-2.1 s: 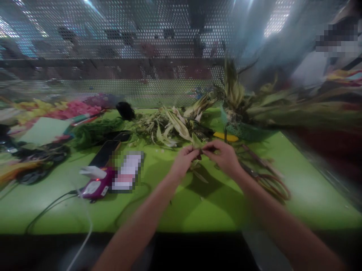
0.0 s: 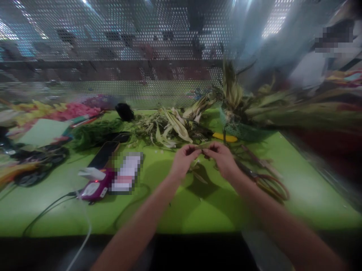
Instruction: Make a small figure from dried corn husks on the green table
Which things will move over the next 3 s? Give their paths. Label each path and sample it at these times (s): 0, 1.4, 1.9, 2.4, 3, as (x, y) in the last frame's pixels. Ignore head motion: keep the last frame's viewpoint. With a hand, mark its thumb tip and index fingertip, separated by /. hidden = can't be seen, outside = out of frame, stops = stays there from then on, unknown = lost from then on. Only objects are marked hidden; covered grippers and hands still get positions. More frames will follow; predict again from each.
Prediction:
large scissors with orange-yellow handles: (255, 178) (256, 176) (246, 177) (222, 173) (220, 172)
pale green corn husk strip: (201, 150) (190, 145) (191, 147) (196, 148) (196, 151)
left hand: (201, 151)/(199, 150) (195, 147)/(192, 148) (197, 147)/(194, 148) (202, 150)/(199, 151) (203, 151)/(199, 153)
right hand: (203, 150)/(207, 152) (266, 191)/(262, 177) (245, 186)/(243, 171) (218, 179)/(217, 167) (215, 177)/(214, 169)

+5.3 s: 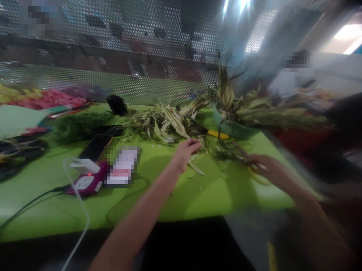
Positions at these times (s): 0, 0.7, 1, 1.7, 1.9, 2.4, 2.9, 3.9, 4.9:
pale green corn husk strip: (198, 142) (197, 142) (185, 148) hidden hidden hidden hidden hidden hidden
small corn husk figure: (193, 166) (193, 166) (193, 166) (199, 144) (200, 145) stops
left hand: (200, 145)/(199, 144) (199, 143)/(196, 141) (190, 153)/(187, 152) (196, 147)/(191, 144) (200, 148)/(198, 145) (201, 149)/(197, 148) (202, 147)/(198, 149) (201, 147)/(200, 150) (198, 149)/(198, 150)
right hand: (254, 166)/(247, 157) (199, 145)/(198, 144) (205, 144)/(206, 145) (204, 146)/(204, 146) (203, 146)/(203, 146) (204, 148)/(204, 149) (203, 148)/(205, 152) (207, 145)/(206, 146) (203, 147)/(203, 147)

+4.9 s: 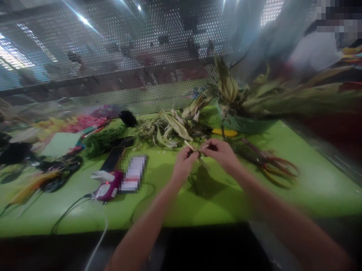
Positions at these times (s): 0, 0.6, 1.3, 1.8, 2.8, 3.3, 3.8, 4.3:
small corn husk figure: (197, 151) (199, 154) (198, 154) (199, 155) (199, 153) (174, 145) (176, 143) (185, 147)
left hand: (198, 153)/(199, 153) (201, 154)/(201, 155) (199, 155)/(196, 155) (200, 155)/(195, 156) (202, 154)/(201, 152) (176, 142)/(174, 142) (177, 142)/(174, 140) (185, 147)/(184, 144)
right hand: (201, 151)/(203, 150) (208, 151)/(206, 150) (207, 154)/(206, 150) (204, 151)/(206, 152) (203, 151)/(205, 152) (221, 134)/(221, 133) (237, 143)/(238, 141) (233, 143)/(234, 134)

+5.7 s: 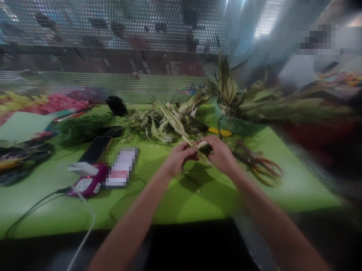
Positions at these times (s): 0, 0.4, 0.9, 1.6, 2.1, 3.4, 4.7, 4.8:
small corn husk figure: (196, 148) (198, 148) (179, 140) (186, 147) (195, 151) (188, 144) (193, 149) (193, 149)
small tangle of green thread: (205, 149) (205, 149) (226, 142) (229, 165) (210, 155) (205, 158) stops
left hand: (198, 150)/(196, 147) (199, 150)/(197, 147) (181, 140)/(177, 137) (187, 146)/(186, 143) (195, 152)/(194, 149) (191, 145)/(190, 144) (200, 151)/(197, 152) (200, 151)/(197, 152)
right hand: (209, 151)/(200, 143) (208, 151)/(198, 137) (230, 134)/(230, 129) (245, 167)/(237, 162) (208, 156)/(202, 152) (202, 150)/(202, 149) stops

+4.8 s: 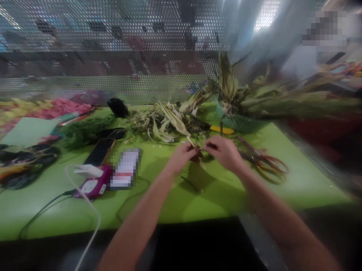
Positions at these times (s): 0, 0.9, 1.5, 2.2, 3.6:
small tangle of green thread: (207, 157) (200, 139) (201, 142) (202, 142) (204, 145)
left hand: (202, 150)/(200, 151) (197, 144)/(195, 143) (201, 146)/(198, 146) (203, 149)/(200, 149) (198, 146)/(196, 147)
right hand: (204, 148)/(205, 149) (202, 148)/(202, 146) (204, 148)/(201, 149) (205, 145)/(204, 147) (210, 143)/(209, 144)

